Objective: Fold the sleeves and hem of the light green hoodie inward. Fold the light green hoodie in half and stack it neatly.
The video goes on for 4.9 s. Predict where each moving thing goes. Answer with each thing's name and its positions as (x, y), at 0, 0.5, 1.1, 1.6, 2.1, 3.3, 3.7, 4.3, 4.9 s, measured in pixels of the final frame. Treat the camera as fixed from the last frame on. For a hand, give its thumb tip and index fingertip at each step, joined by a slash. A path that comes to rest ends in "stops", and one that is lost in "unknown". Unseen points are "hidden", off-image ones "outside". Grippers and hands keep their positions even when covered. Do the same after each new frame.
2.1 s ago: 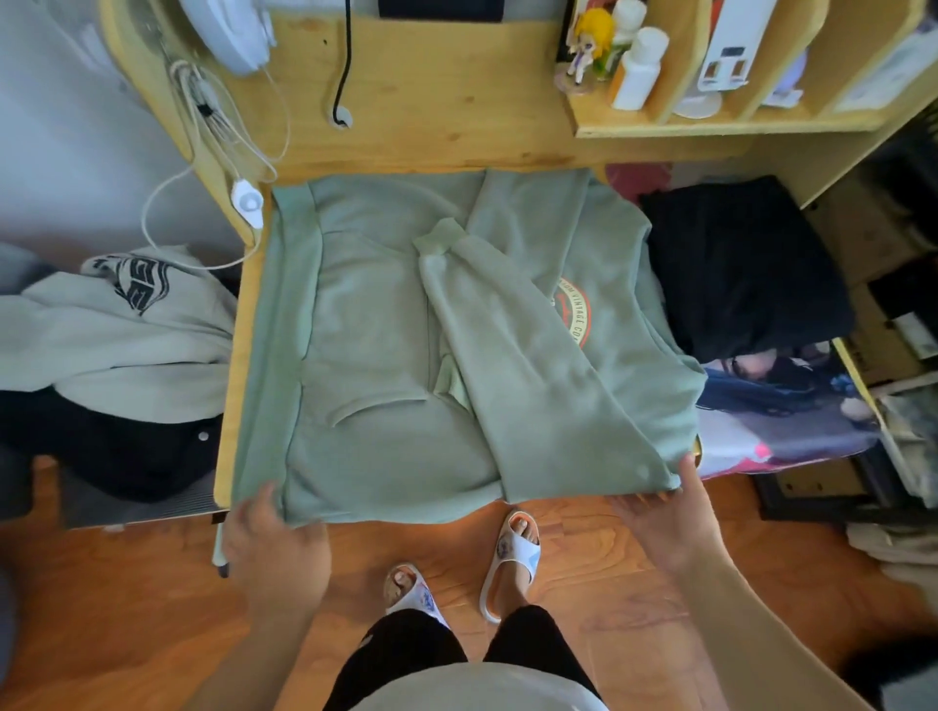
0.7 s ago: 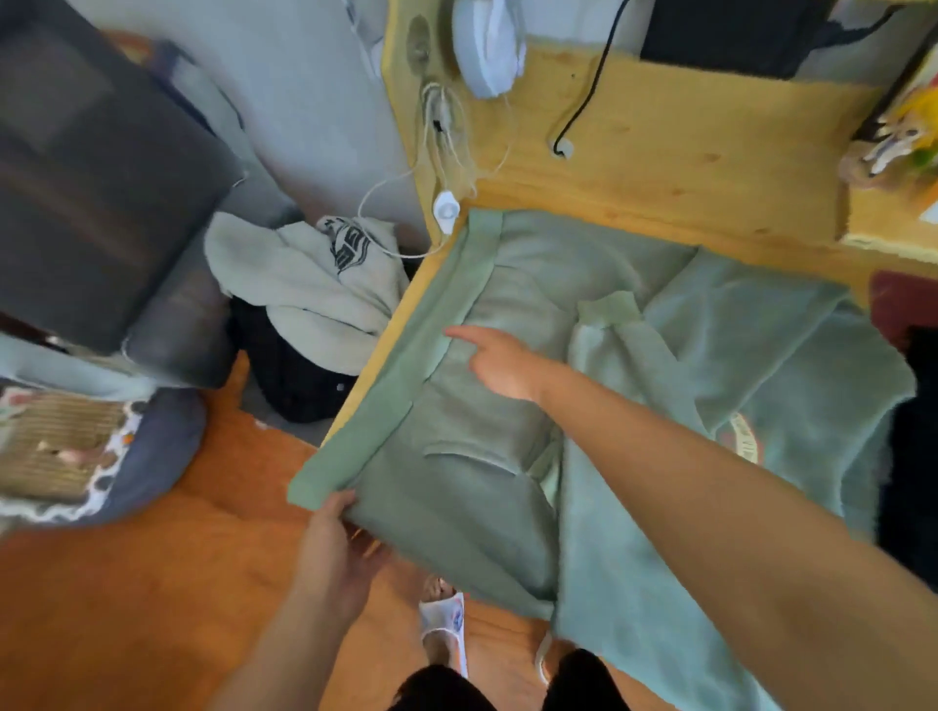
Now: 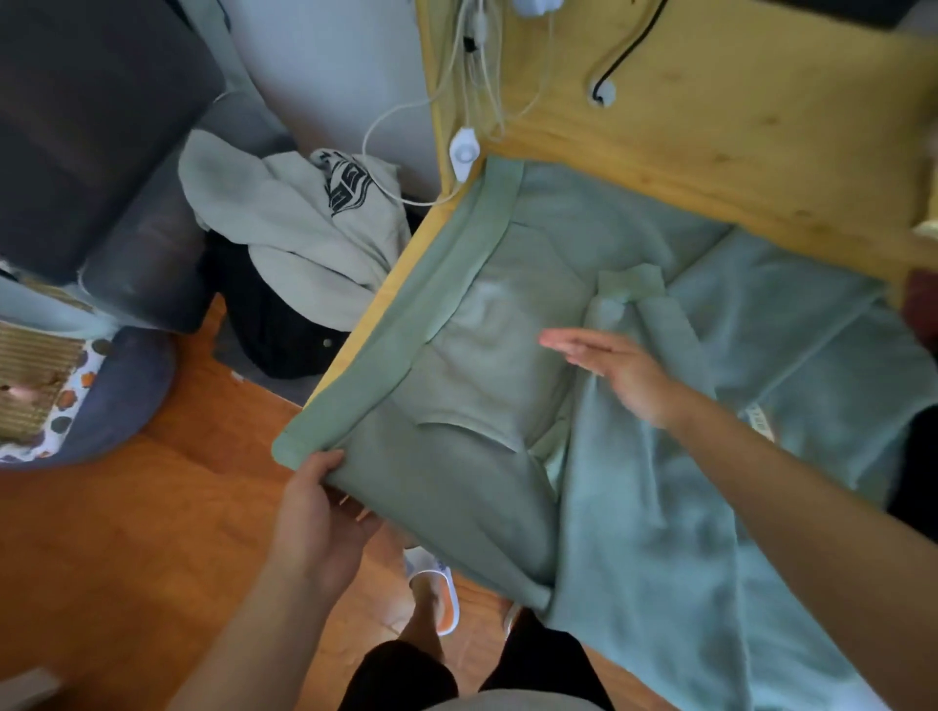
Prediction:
light green hoodie: (616, 418) (619, 421) (617, 419) (611, 423) (591, 532) (624, 404) (619, 408) (619, 400) (619, 383)
left hand: (352, 453)/(360, 435) (378, 430)/(384, 413) (375, 396)/(389, 387) (317, 396)/(333, 384) (260, 520)/(276, 505) (435, 213)/(456, 226) (519, 296)/(518, 260) (536, 266)/(530, 256) (698, 414)/(695, 360)
right hand: (571, 359)/(552, 343) (753, 446)/(729, 426) outside outside/(870, 706) outside outside (780, 391)/(801, 354) (783, 334)/(790, 341) (733, 335)/(757, 295)

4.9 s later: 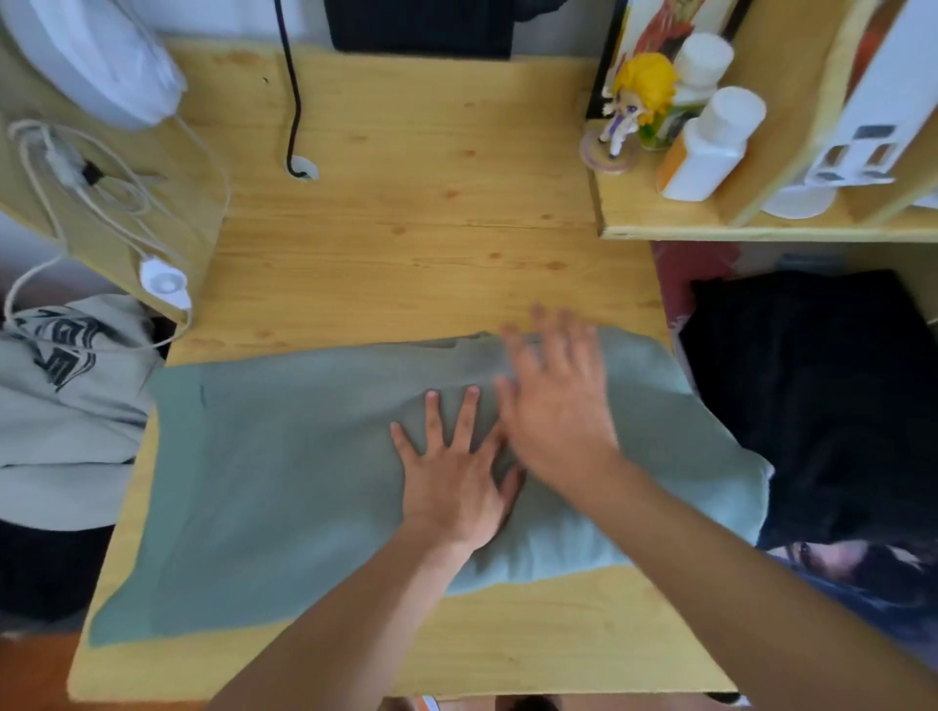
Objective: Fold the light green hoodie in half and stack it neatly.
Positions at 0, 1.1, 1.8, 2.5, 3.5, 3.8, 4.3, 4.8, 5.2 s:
light green hoodie: (432, 469) (420, 478) (450, 470) (452, 463) (390, 487) (397, 487) (381, 493) (410, 510) (532, 484)
left hand: (521, 463)/(501, 403) (541, 493)/(522, 439) (359, 481)/(337, 439) (254, 441)/(235, 403) (189, 572)/(170, 511) (96, 599)/(24, 615) (104, 592)/(117, 568) (143, 568)/(184, 492) (621, 573)/(614, 478)
right hand: (514, 377)/(520, 328) (596, 463)/(618, 420) (425, 382)/(445, 337) (432, 380)/(449, 337) (466, 528)/(502, 469) (329, 478)/(359, 411) (346, 478)/(377, 425) (367, 516)/(399, 465) (656, 439)/(595, 446)

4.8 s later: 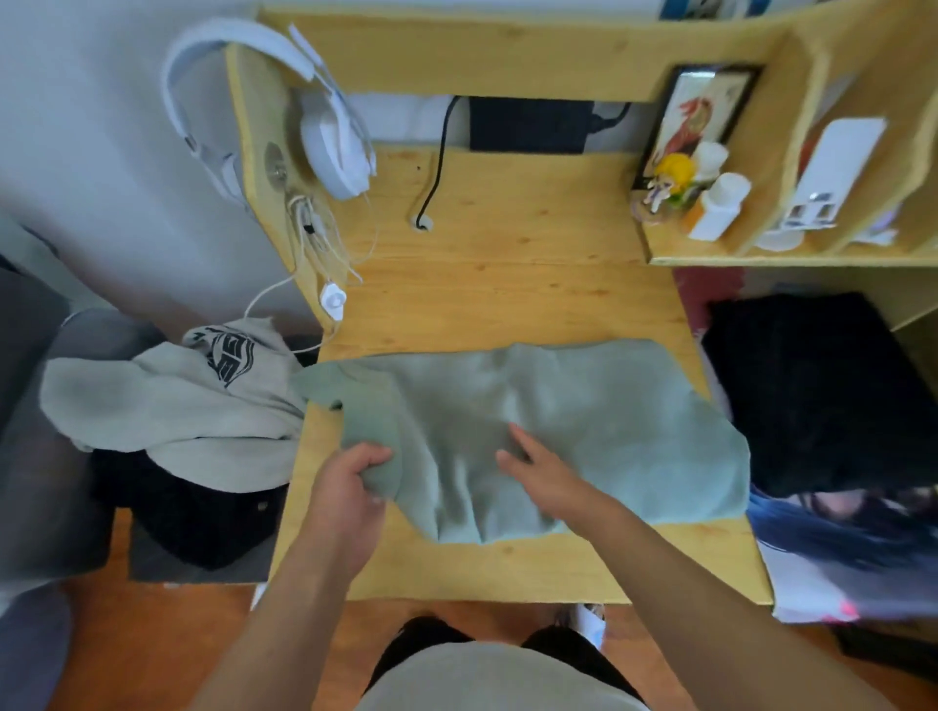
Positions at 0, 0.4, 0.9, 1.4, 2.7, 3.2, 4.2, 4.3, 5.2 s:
light green hoodie: (535, 437) (614, 422) (637, 423) (641, 418) (616, 429) (615, 425) (541, 497) (541, 498) (908, 503)
left hand: (391, 452)/(399, 417) (680, 481)/(668, 422) (625, 528)/(593, 460) (561, 501)/(539, 434) (608, 394)/(589, 355) (602, 440)/(589, 405) (496, 505)/(431, 472) (499, 513)/(441, 495) (843, 493)/(819, 482)
right hand: (498, 449)/(509, 423) (698, 385)/(654, 399) (666, 411)/(675, 417) (707, 419)/(715, 424) (648, 388)/(663, 354) (633, 432)/(654, 406) (609, 515)/(658, 498) (610, 521)/(652, 511) outside

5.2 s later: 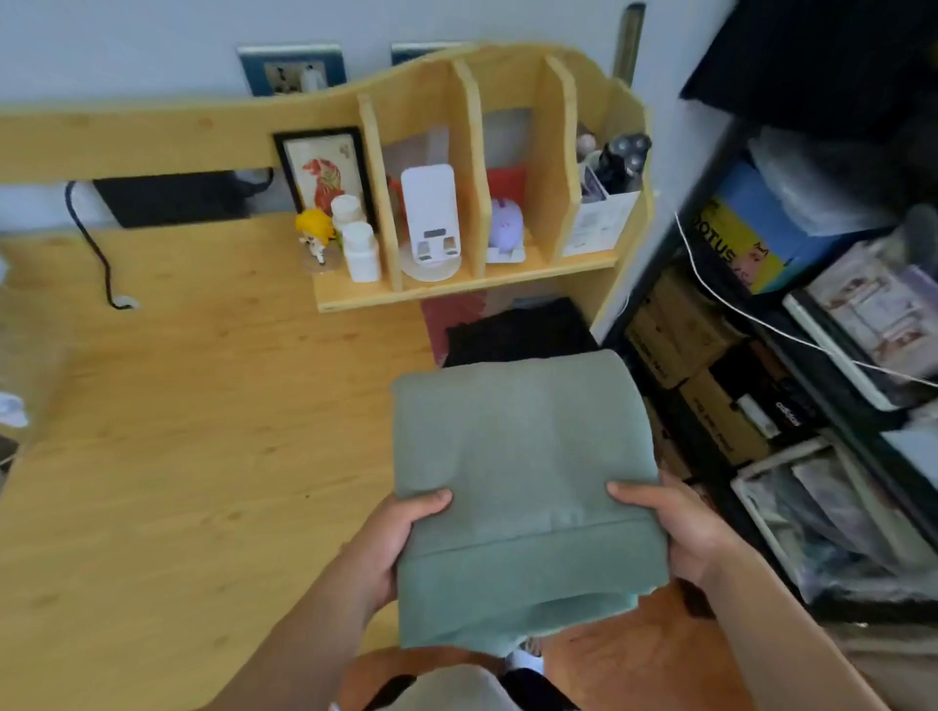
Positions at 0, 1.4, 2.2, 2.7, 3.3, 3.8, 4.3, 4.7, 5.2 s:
light green hoodie: (525, 495) (640, 351) (588, 339) (583, 347) (566, 353) (582, 362) (604, 403) (576, 411) (508, 500)
left hand: (457, 503)/(463, 493) (482, 377)/(482, 377) (536, 366)/(518, 345) (488, 381)/(481, 405) (543, 383)/(524, 357) (509, 393)/(492, 422) (523, 436)/(481, 448) (537, 428)/(518, 399) (258, 584)/(268, 562)
right hand: (604, 497)/(594, 476) (632, 339)/(623, 344) (539, 335)/(534, 315) (597, 378)/(604, 365) (580, 368)/(585, 348) (616, 387)/(616, 404) (633, 435)/(633, 444) (580, 405)/(588, 378) (346, 484)/(349, 460)

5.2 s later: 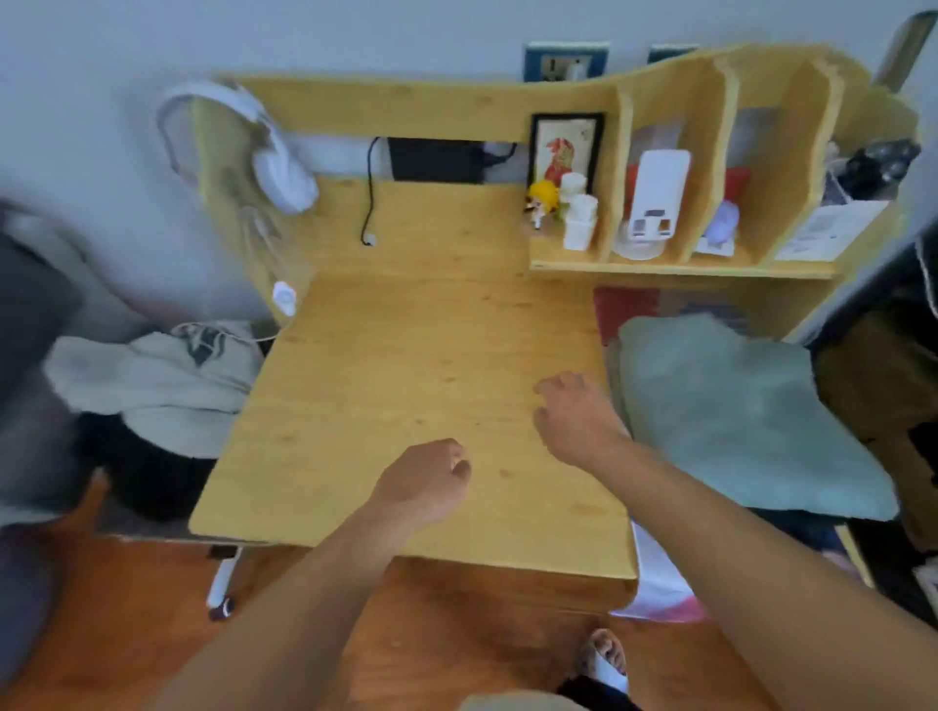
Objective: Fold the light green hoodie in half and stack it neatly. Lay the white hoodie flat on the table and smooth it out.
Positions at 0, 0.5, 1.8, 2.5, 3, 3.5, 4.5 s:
white hoodie with black logo: (169, 384) (169, 384) (160, 339) outside outside (431, 202) (429, 462)
left hand: (466, 459)/(466, 450) (101, 532)/(120, 533) (4, 312)/outside outside unknown
right hand: (541, 406)/(540, 391) (290, 446)/(300, 435) (219, 480)/(248, 450) (9, 160)/(85, 67) outside outside (238, 403)/(205, 402)

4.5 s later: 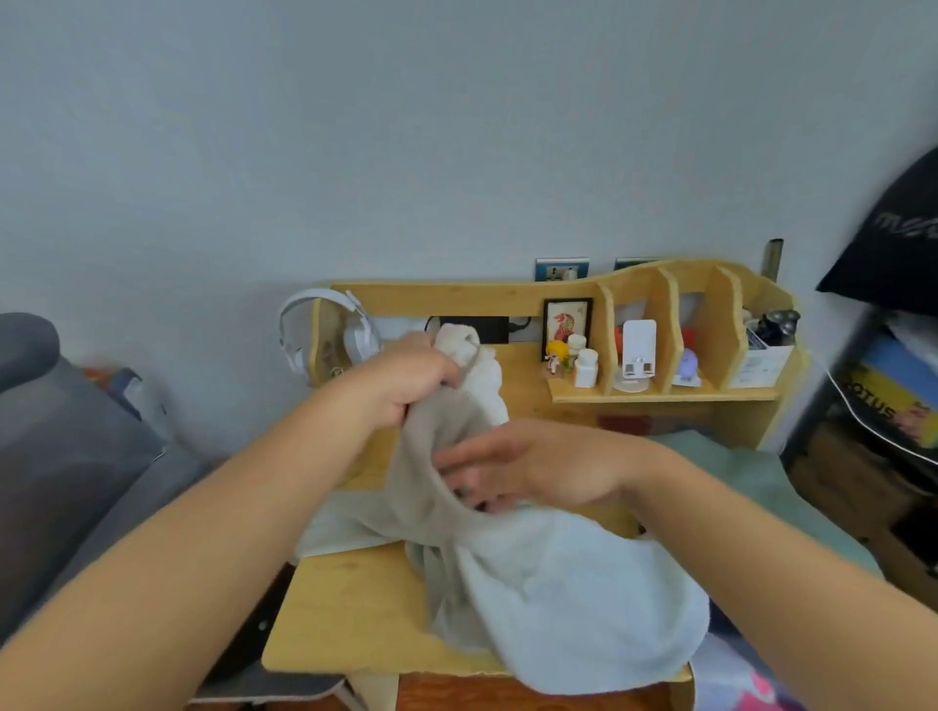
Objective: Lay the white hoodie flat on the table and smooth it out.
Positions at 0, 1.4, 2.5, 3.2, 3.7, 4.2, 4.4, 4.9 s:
white hoodie with black logo: (513, 550) (458, 493) (434, 559) (477, 514) (489, 520) (482, 519) (480, 507) (458, 522)
left hand: (459, 383)/(472, 365) (363, 399)/(388, 352) (354, 466)/(396, 388) (401, 336)/(407, 363) (379, 421)/(403, 388) (399, 411)/(428, 386) (424, 410)/(428, 382) (379, 584)/(355, 570)
right hand: (467, 471)/(441, 475) (564, 307)/(553, 309) (492, 494)/(484, 500) (579, 346)/(564, 352) (591, 353)/(593, 373) (561, 399)/(563, 399) (552, 385)/(552, 372) (562, 622)/(561, 630)

